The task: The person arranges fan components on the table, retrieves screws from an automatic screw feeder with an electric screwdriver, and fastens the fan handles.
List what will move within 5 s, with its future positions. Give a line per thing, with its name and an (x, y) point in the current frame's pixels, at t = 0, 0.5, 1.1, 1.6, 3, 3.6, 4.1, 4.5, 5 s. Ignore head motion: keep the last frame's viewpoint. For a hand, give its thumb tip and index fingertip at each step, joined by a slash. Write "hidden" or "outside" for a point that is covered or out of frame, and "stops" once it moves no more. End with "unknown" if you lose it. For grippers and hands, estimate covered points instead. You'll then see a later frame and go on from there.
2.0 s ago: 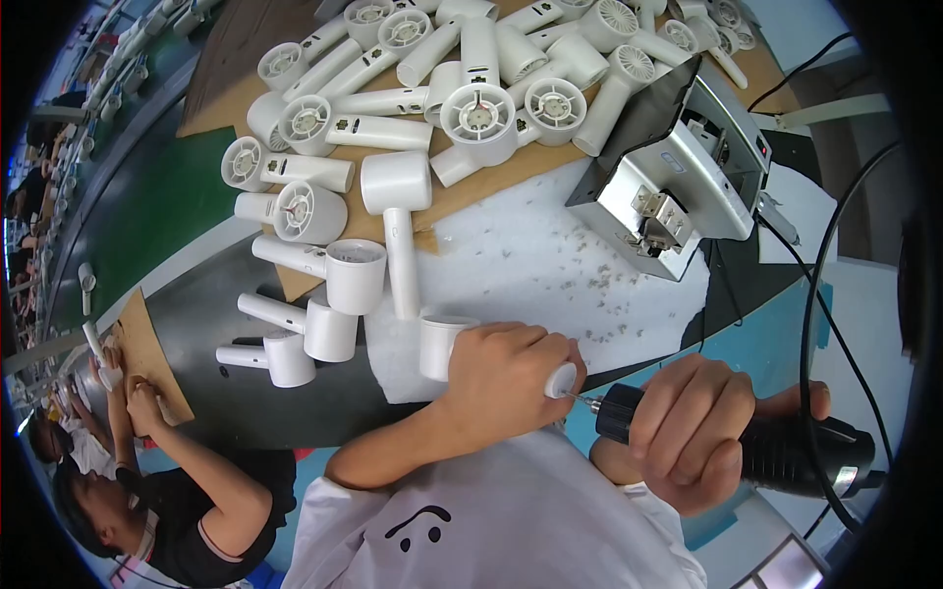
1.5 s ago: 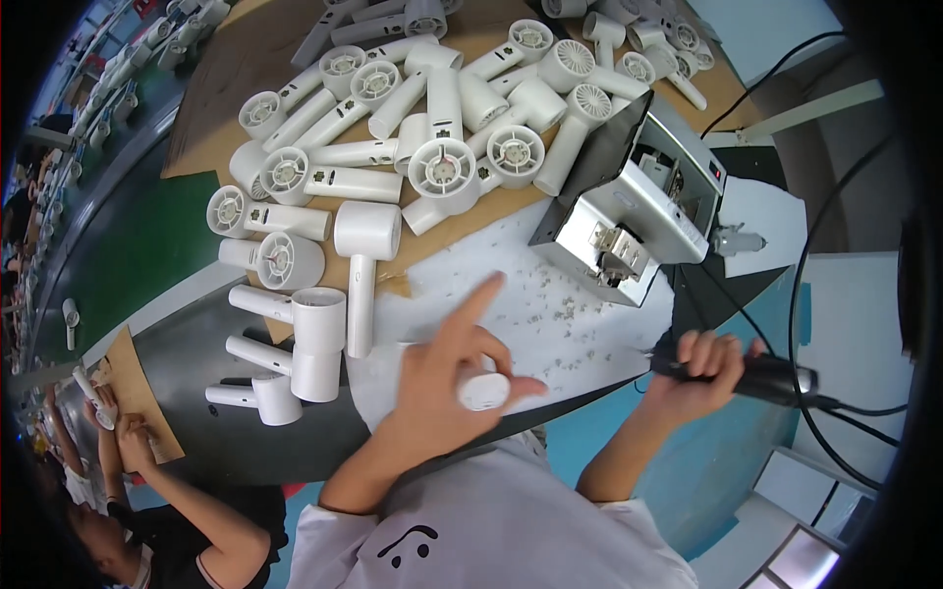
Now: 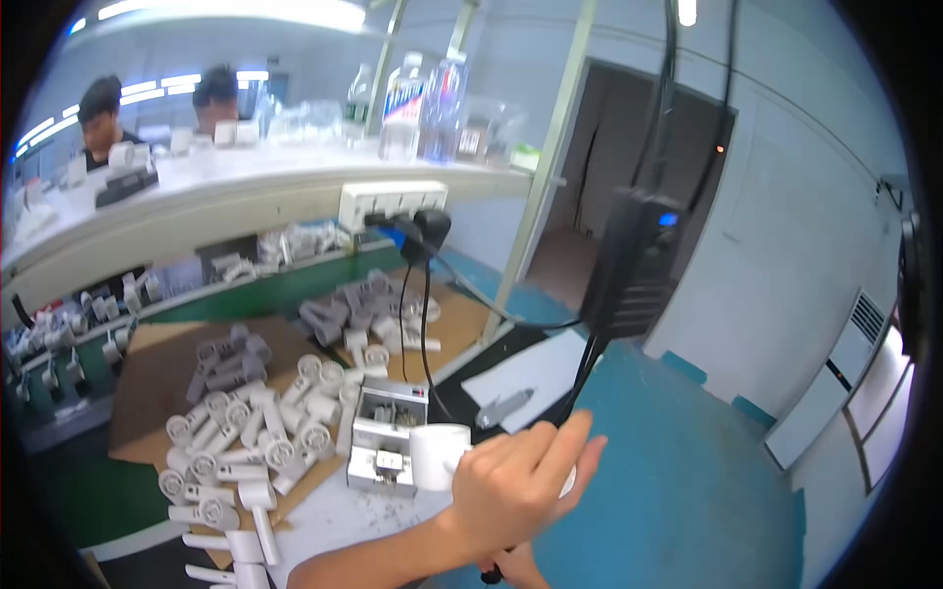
black electric screwdriver: (498, 567) (526, 514) (508, 511) (516, 507) (516, 479) (417, 422) (411, 416) (385, 468) (365, 474)
white handheld fan: (464, 461) (430, 467) (352, 177) (420, 113) (381, 510) (319, 546) (309, 532) (304, 533) (307, 544)
black power adapter with cable: (634, 265) (634, 265) (521, 70) (577, 86) (604, 267) hidden hidden hidden hidden
left hand: (582, 446)/(573, 413) (554, 403)/(524, 390) (420, 85)/(410, 98) (518, 74)/(513, 75) (383, 498)/(372, 484) (346, 531)/(337, 543) (336, 521)/(328, 535) (346, 523)/(336, 535) (365, 536)/(351, 538)
right hand: (478, 544)/(484, 529) (499, 526)/(519, 508) (479, 530)/(492, 508) (488, 524)/(503, 499) (460, 502)/(477, 472) (381, 431)/(394, 413) (378, 428)/(391, 407) (385, 461)/(395, 432) (356, 471)/(384, 452)

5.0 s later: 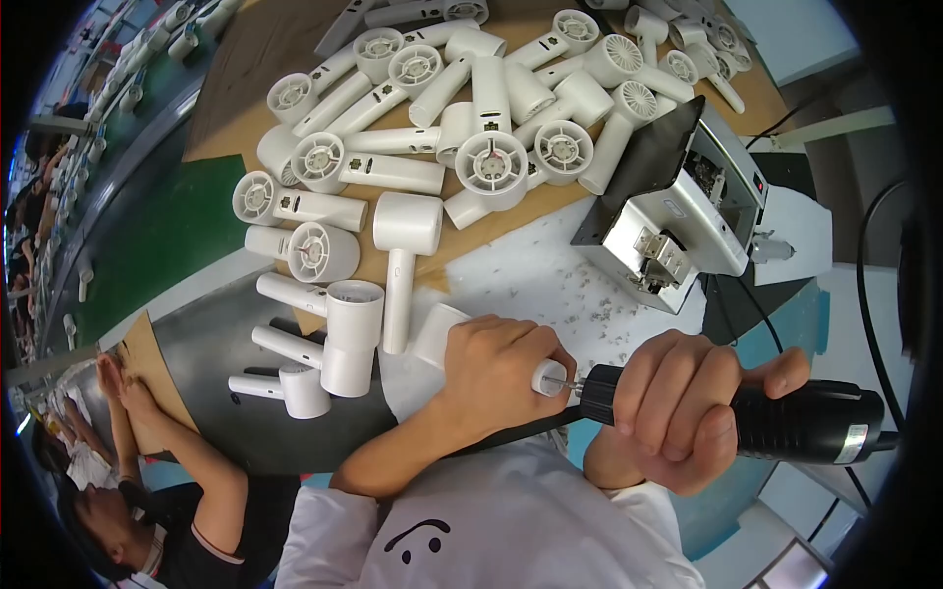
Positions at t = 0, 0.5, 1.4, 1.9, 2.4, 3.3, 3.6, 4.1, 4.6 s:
black electric screwdriver: (729, 411) (796, 338) (755, 405) (728, 429) (780, 370) (772, 274) (754, 329) (678, 459) (659, 456)
white handheld fan: (474, 350) (491, 350) (488, 352) (487, 353) (205, 257) (107, 384) stops
white handheld fan: (321, 359) (321, 359) (321, 359) (321, 359) (321, 359) (331, 372) (347, 409) (402, 396) (420, 397)
left hand: (570, 371)/(551, 366) (563, 358)/(554, 368) (559, 358)/(549, 368) (565, 376)/(551, 369) (224, 241)/(213, 247) (269, 315)/(244, 305) (335, 416)/(295, 370) (479, 406)/(460, 374) (499, 425)/(482, 387)
right hand: (738, 426)/(777, 385) (790, 300)/(832, 282) (761, 391)/(810, 350) (722, 437)/(767, 409) (779, 349)/(817, 330) (721, 228)/(764, 219) (732, 297)/(770, 267) (676, 461)/(731, 426) (661, 462)/(709, 421)

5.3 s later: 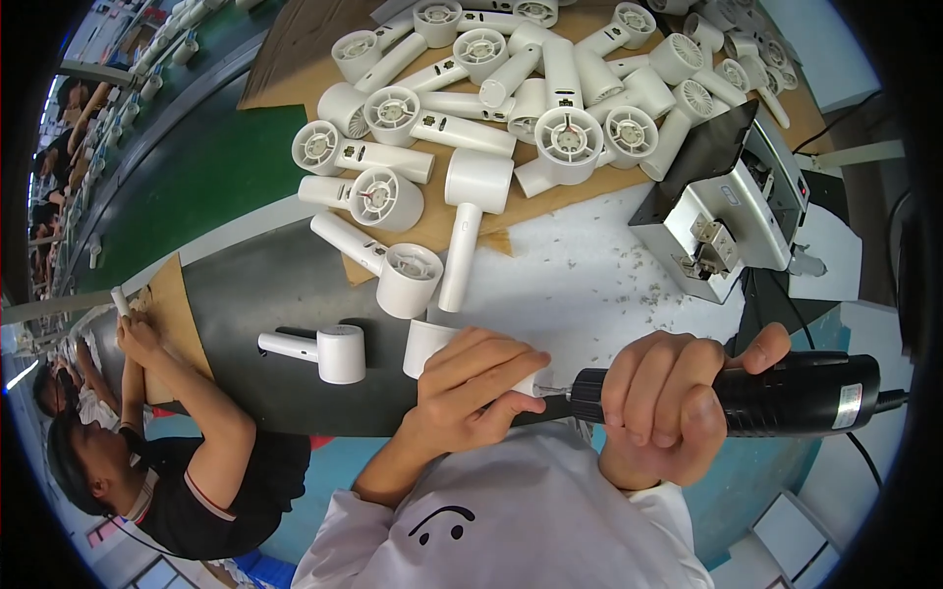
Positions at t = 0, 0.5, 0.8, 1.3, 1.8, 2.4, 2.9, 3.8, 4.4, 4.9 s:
black electric screwdriver: (722, 395) (720, 415) (720, 418) (717, 408) (813, 306) (808, 287) (803, 249) (751, 397) (754, 394) (774, 423)
white handheld fan: (461, 362) (467, 363) (468, 363) (474, 358) (498, 352) (495, 346) (501, 341) (503, 353) (516, 354) (547, 355)
left hand: (551, 401)/(539, 358) (552, 401)/(545, 358) (553, 399)/(546, 357) (561, 390)/(547, 351) (555, 392)/(549, 352) (558, 391)/(562, 347) (564, 385)/(552, 344) (577, 387)/(568, 346) (591, 386)/(581, 346) (607, 389)/(606, 350)
right hand: (701, 394)/(759, 348) (711, 415)/(757, 384) (711, 420)/(759, 389) (704, 410)/(762, 378) (783, 253)/(830, 245) (778, 234)/(817, 235) (773, 221)/(808, 218) (749, 395)/(788, 370) (748, 400)/(788, 370) (776, 433)/(816, 399)

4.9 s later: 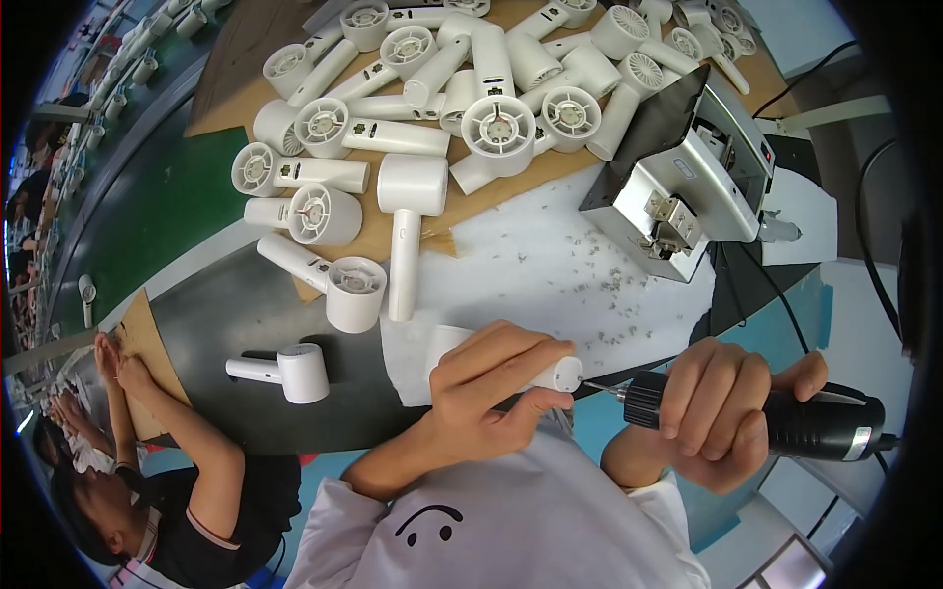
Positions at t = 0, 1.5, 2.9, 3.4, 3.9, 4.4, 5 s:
black electric screwdriver: (751, 415) (771, 350) (796, 353) (798, 276) (794, 245) (786, 227) (779, 226)
white handheld fan: (489, 362) (203, 268) (100, 361) stops
white handheld fan: (284, 373) (284, 373) (407, 414) (501, 349) (406, 294) (473, 309) (471, 315)
left hand: (568, 387)/(561, 347) (240, 269)/(230, 241) (442, 431)/(440, 395) (549, 363)/(534, 328) (461, 298)/(440, 269) (537, 332)/(535, 296) (536, 345)/(534, 307)
right hand: (754, 427)/(800, 386) (789, 367)/(797, 290) (812, 378)/(776, 323) (781, 269)/(752, 244) (782, 242)/(744, 226) (770, 196)/(742, 212) (760, 196)/(762, 186)

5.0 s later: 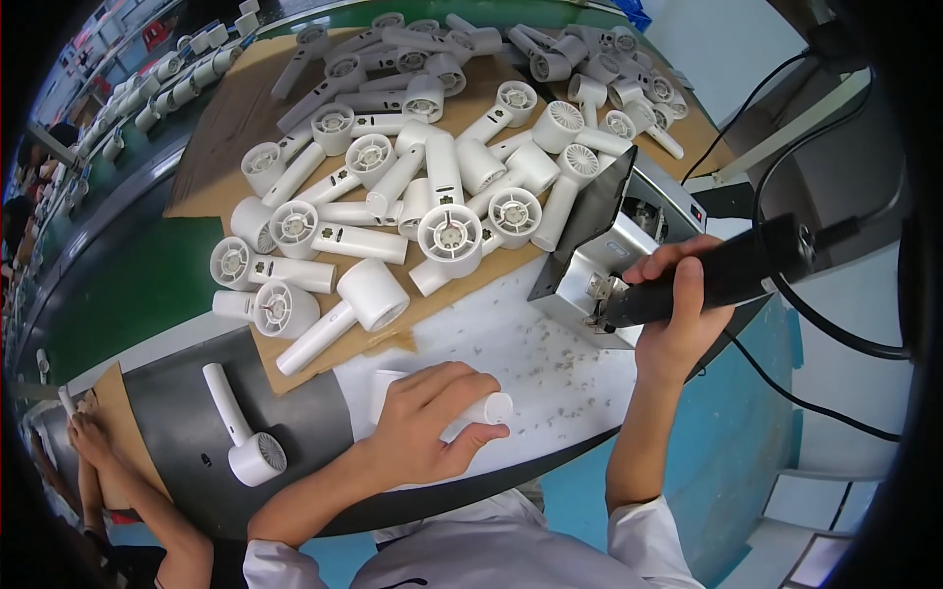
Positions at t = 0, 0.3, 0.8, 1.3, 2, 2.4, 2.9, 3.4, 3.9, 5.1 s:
black electric screwdriver: (707, 275) (709, 270) (689, 447) (673, 448) (713, 282) (692, 430) (675, 428) (664, 427) (730, 354) (682, 447)
white handheld fan: (435, 402) (433, 403) (433, 415) (427, 419) (434, 401) (431, 401) (420, 410) (414, 415) (137, 321) (109, 417)
white handheld fan: (243, 434) (243, 434) (243, 434) (243, 434) (243, 434) (243, 434) (243, 434) (243, 434) (243, 434) (424, 432)
left hand: (498, 423)/(491, 390) (502, 424)/(498, 388) (508, 429)/(500, 402) (513, 438)/(507, 405) (501, 432)/(495, 402) (506, 430)/(499, 399) (505, 433)/(498, 399) (502, 430)/(499, 402) (160, 294)/(146, 276) (492, 438)/(493, 415)
right hand: (685, 255)/(688, 245) (701, 231)/(684, 257) (748, 512)/(707, 464) (728, 504)/(686, 459) (704, 251)/(684, 274) (772, 458)/(724, 435) (743, 470)/(701, 436) (714, 471)/(674, 436) (762, 366)/(723, 345) (757, 491)/(707, 457)

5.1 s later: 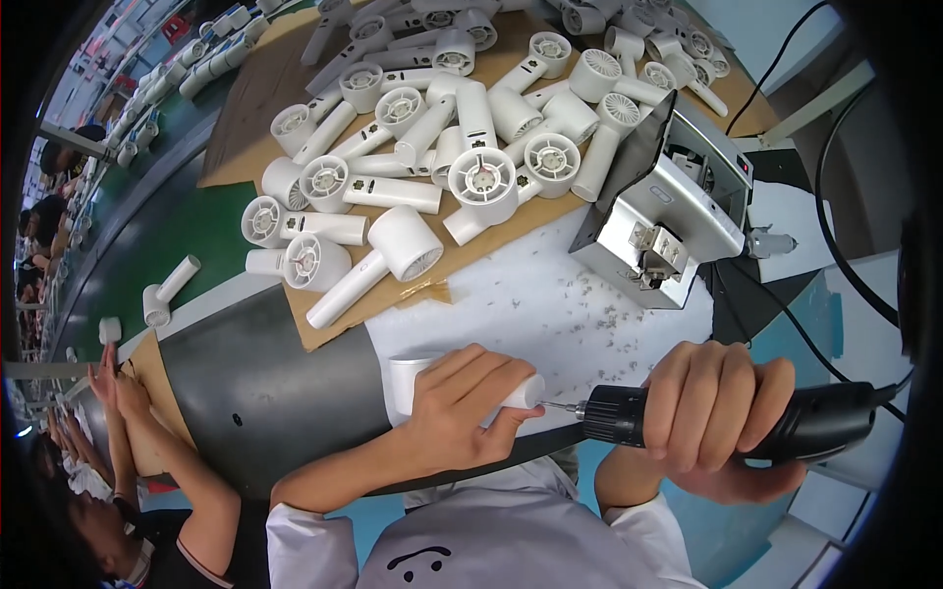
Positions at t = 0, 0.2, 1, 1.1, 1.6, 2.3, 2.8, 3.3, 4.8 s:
black electric screwdriver: (726, 420) (718, 424) (781, 322) (776, 295) (749, 241) (693, 385) (771, 302) (759, 248) (784, 294)
white handheld fan: (454, 387) (452, 389) (457, 389) (456, 389) (452, 383) (449, 387) (452, 388) (454, 389) (190, 285)
right hand: (801, 482)/(752, 435) (783, 486)/(744, 440) (809, 353)/(773, 302) (786, 297)/(754, 273) (784, 208)/(746, 232) (769, 417)/(723, 394) (803, 308)/(766, 285) (756, 220)/(730, 234) (808, 302)/(771, 278)

